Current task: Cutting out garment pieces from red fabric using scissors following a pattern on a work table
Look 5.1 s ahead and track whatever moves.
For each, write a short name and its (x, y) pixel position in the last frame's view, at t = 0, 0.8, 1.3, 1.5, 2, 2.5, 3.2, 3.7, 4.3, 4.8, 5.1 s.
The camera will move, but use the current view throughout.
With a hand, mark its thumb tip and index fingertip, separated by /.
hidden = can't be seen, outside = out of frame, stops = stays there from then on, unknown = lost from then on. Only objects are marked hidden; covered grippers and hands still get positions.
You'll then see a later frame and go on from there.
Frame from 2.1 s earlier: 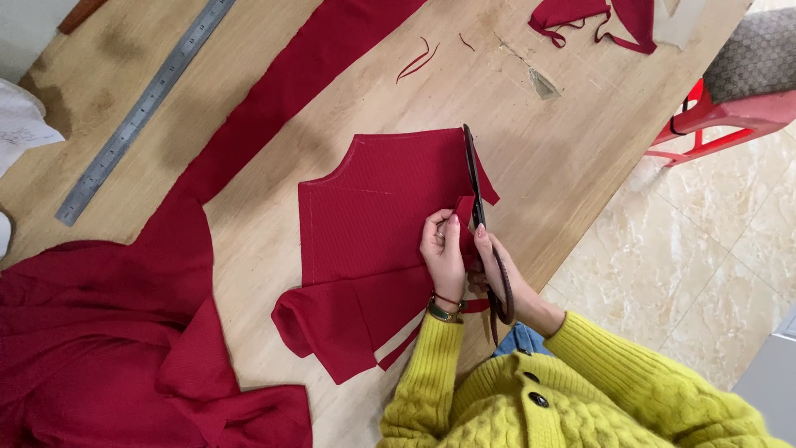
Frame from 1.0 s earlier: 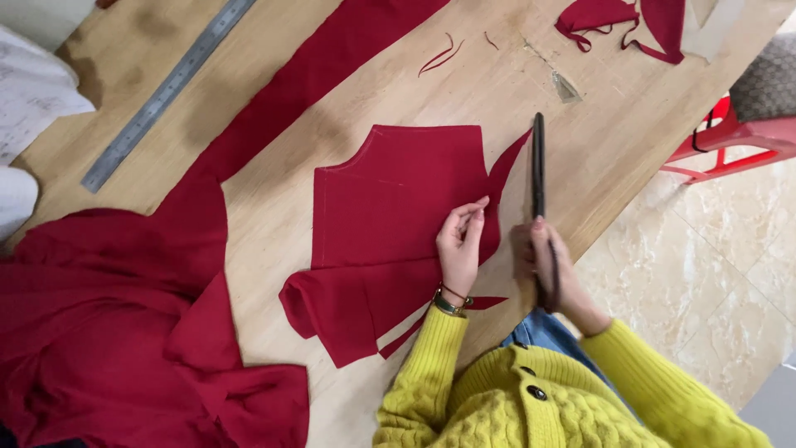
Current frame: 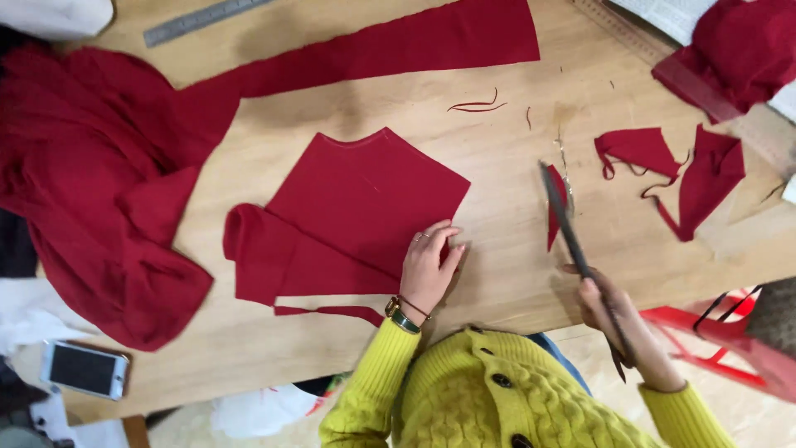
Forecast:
large tailor's scissors: (582, 264) (543, 174) stops
curved red fabric trimming: (556, 205) (564, 187) (564, 187) (564, 187) (564, 187) (564, 187) hidden hidden hidden hidden hidden
thin red fabric offcut: (330, 311) (322, 299) (503, 253) (585, 237) (539, 219) (539, 219) (548, 211) (502, 195) (486, 191) (504, 183) (480, 207)
long triangular red scrap: (709, 177) (709, 177) (709, 177) (715, 170) (591, 138) (575, 130) (599, 160) (581, 186) (508, 194) (503, 182) (467, 194)
small red scrap with loose tails: (637, 149) (637, 149) (637, 149) (637, 149) (564, 151) (571, 124) (595, 155) (577, 182) (507, 194) (502, 181) (466, 193)
left hand: (460, 247)/(457, 234) (331, 334)/(330, 337) (516, 267)/(511, 265) (595, 248)/(591, 247) (524, 222)/(509, 199) (467, 116)/(457, 102) (548, 215)/(536, 197) (495, 193)/(492, 195) (531, 235)/(494, 175) (501, 199)/(499, 184) (469, 195)/(467, 191)
right hand: (581, 283)/(565, 269) (547, 214)/(561, 169) (592, 228)/(618, 190) (663, 211)/(711, 178) (566, 175)/(586, 139) (591, 127)/(592, 117) (618, 157)/(612, 159) (598, 184)/(592, 182) (565, 166)/(565, 148) (565, 130)/(569, 128) (531, 174)/(531, 172)

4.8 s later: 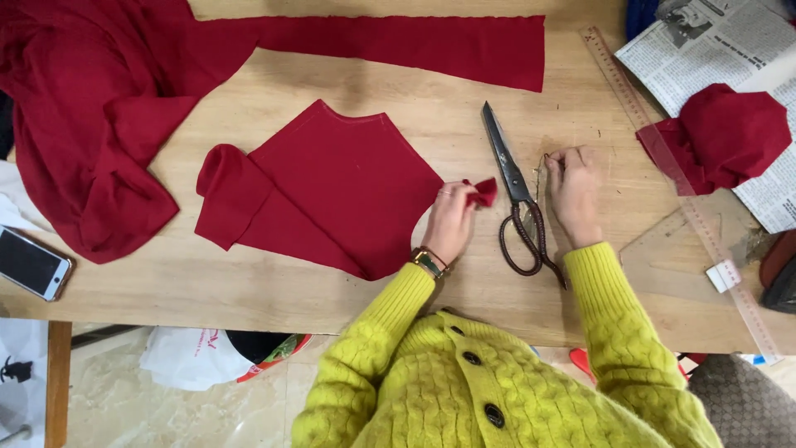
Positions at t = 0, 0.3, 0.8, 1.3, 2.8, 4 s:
red fabric garment panel: (323, 193) (323, 193) (323, 193) (323, 193) (323, 193) (416, 233)
thin red fabric offcut: (479, 193) (449, 207) (398, 243) (337, 286) hidden hidden
long triangular red scrap: (479, 193) (442, 191) (400, 223) (348, 271) hidden hidden
small red scrap with loose tails: (479, 193) (441, 192) (396, 227) (341, 277) hidden hidden
left hand: (472, 208)/(474, 193) (441, 192)/(441, 189) (383, 227)/(389, 226) (323, 269)/(330, 264) (198, 356)/(197, 352) (482, 263)/(483, 244)
right hand: (547, 161)/(551, 160) (501, 187)/(502, 186) (461, 232)/(460, 216) (370, 281)/(366, 277) (417, 305)/(417, 291) (475, 226)/(499, 180)

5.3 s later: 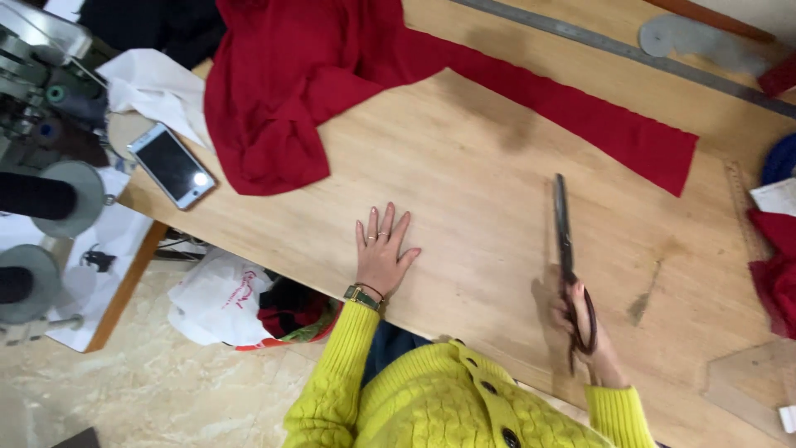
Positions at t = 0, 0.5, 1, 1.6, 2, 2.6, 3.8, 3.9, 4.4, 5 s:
large tailor's scissors: (568, 274) (447, 124) (460, 116) (567, 158) (530, 199) (523, 191) (544, 172) (551, 168) (562, 166) (566, 170)
long wide red fabric strip: (578, 115) (578, 115) (578, 115) (609, 122) (612, 122) (621, 129) (266, 328) (265, 327) hidden hidden
left hand: (420, 251)/(407, 215) (340, 224)/(329, 195) (339, 221)/(329, 194) (339, 220)/(332, 194) (341, 222)/(332, 194) (349, 240)/(344, 215) (272, 335)/(274, 338) (271, 335)/(273, 336) (223, 273)/(210, 266) (358, 150)/(360, 151)
right hand: (577, 278)/(560, 273) (464, 103)/(429, 127) (468, 90)/(444, 118) (554, 177)/(568, 161) (520, 210)/(536, 183) (567, 121)/(572, 119) (533, 189)/(542, 164) (540, 183)/(551, 161) (546, 181)/(561, 160) (553, 178)/(567, 159)

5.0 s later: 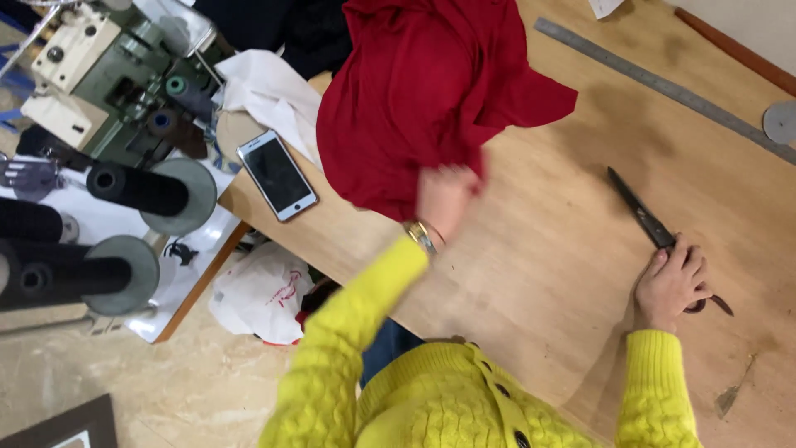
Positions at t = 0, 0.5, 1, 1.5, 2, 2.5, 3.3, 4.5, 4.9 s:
large tailor's scissors: (663, 239) (680, 236) (678, 235) (677, 235) (622, 351) (582, 335) (575, 323) (659, 365) (708, 403)
large red fabric sheet: (423, 100) (429, 134) (428, 149) (444, 189) (468, 213) (468, 214) (470, 221) (449, 164) (456, 112)
narrow red fabric strip: hidden hidden hidden (449, 323) (485, 354) (474, 338) (477, 370) hidden hidden
left hand: (466, 190)/(467, 191) (467, 244)/(467, 219) (428, 236)/(428, 235) (445, 362)/(439, 349) (509, 418)/(514, 409) (498, 409)/(484, 387) (485, 415)/(488, 431) (394, 326)/(381, 308) (453, 266)/(453, 228)
right hand: (662, 251)/(680, 235) (683, 247)/(702, 235) (675, 258)/(699, 237) (664, 258)/(682, 239) (654, 344)/(622, 363) (603, 330)/(558, 317) (588, 308)/(550, 295) (626, 369)/(643, 348) (646, 405)/(688, 394)

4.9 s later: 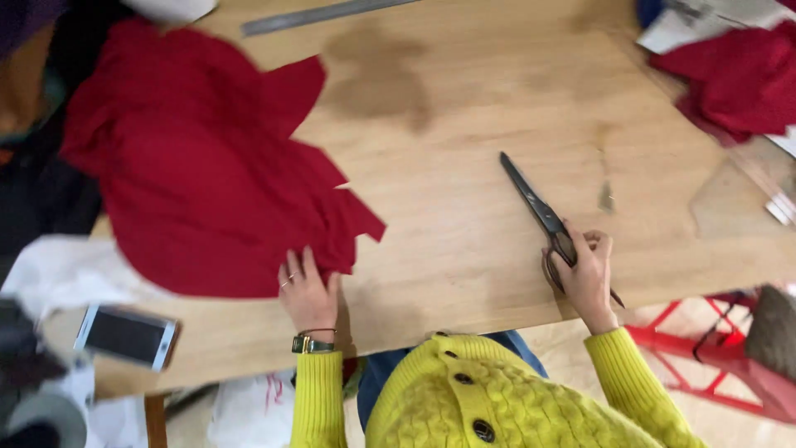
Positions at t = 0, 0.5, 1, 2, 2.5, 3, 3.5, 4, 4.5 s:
large tailor's scissors: (555, 231) (684, 155) (705, 100) (644, 78) stops
large red fabric sheet: (211, 168) (263, 138) (393, 141) (436, 149) (492, 158) (489, 166) (454, 152) (457, 156) (463, 156)
left hand: (336, 275)/(307, 249) (424, 223)/(406, 206) (482, 226)/(478, 216) (365, 251)/(341, 234) (393, 272)/(393, 262) (290, 193)/(289, 177) (274, 226)/(267, 219) (298, 227)/(277, 214) (332, 224)/(337, 222)
right hand: (553, 254)/(569, 222) (662, 195)/(674, 164) (706, 136)/(720, 105) (636, 157)/(638, 152) (490, 260)/(490, 252) outside/(644, 2) (459, 183)/(454, 180) (395, 243)/(387, 238) (414, 247)/(418, 259)

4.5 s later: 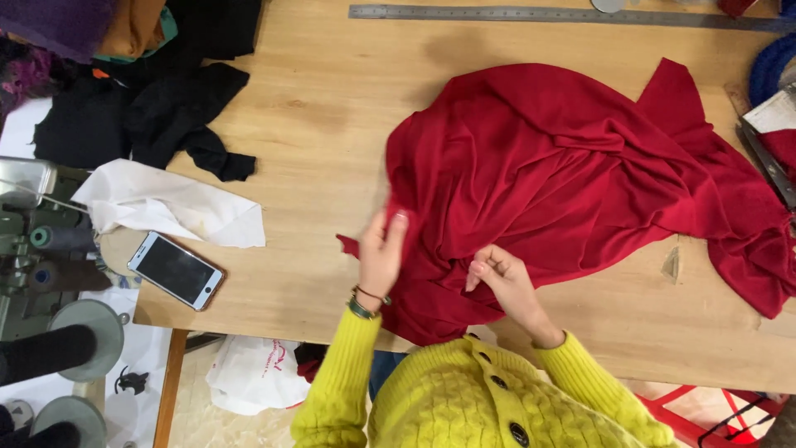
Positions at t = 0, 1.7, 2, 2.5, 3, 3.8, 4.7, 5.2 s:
large red fabric sheet: (560, 187) (522, 294) (569, 267) (568, 241) (486, 70) (387, 165) (350, 141) (382, 239)
right hand: (474, 260)/(475, 273) (687, 368)/(684, 337) (704, 335)/(703, 310) (693, 353)/(695, 332) (713, 270)/(703, 254) (485, 324)/(487, 300) (537, 211)/(563, 194) (756, 301)/(772, 272)

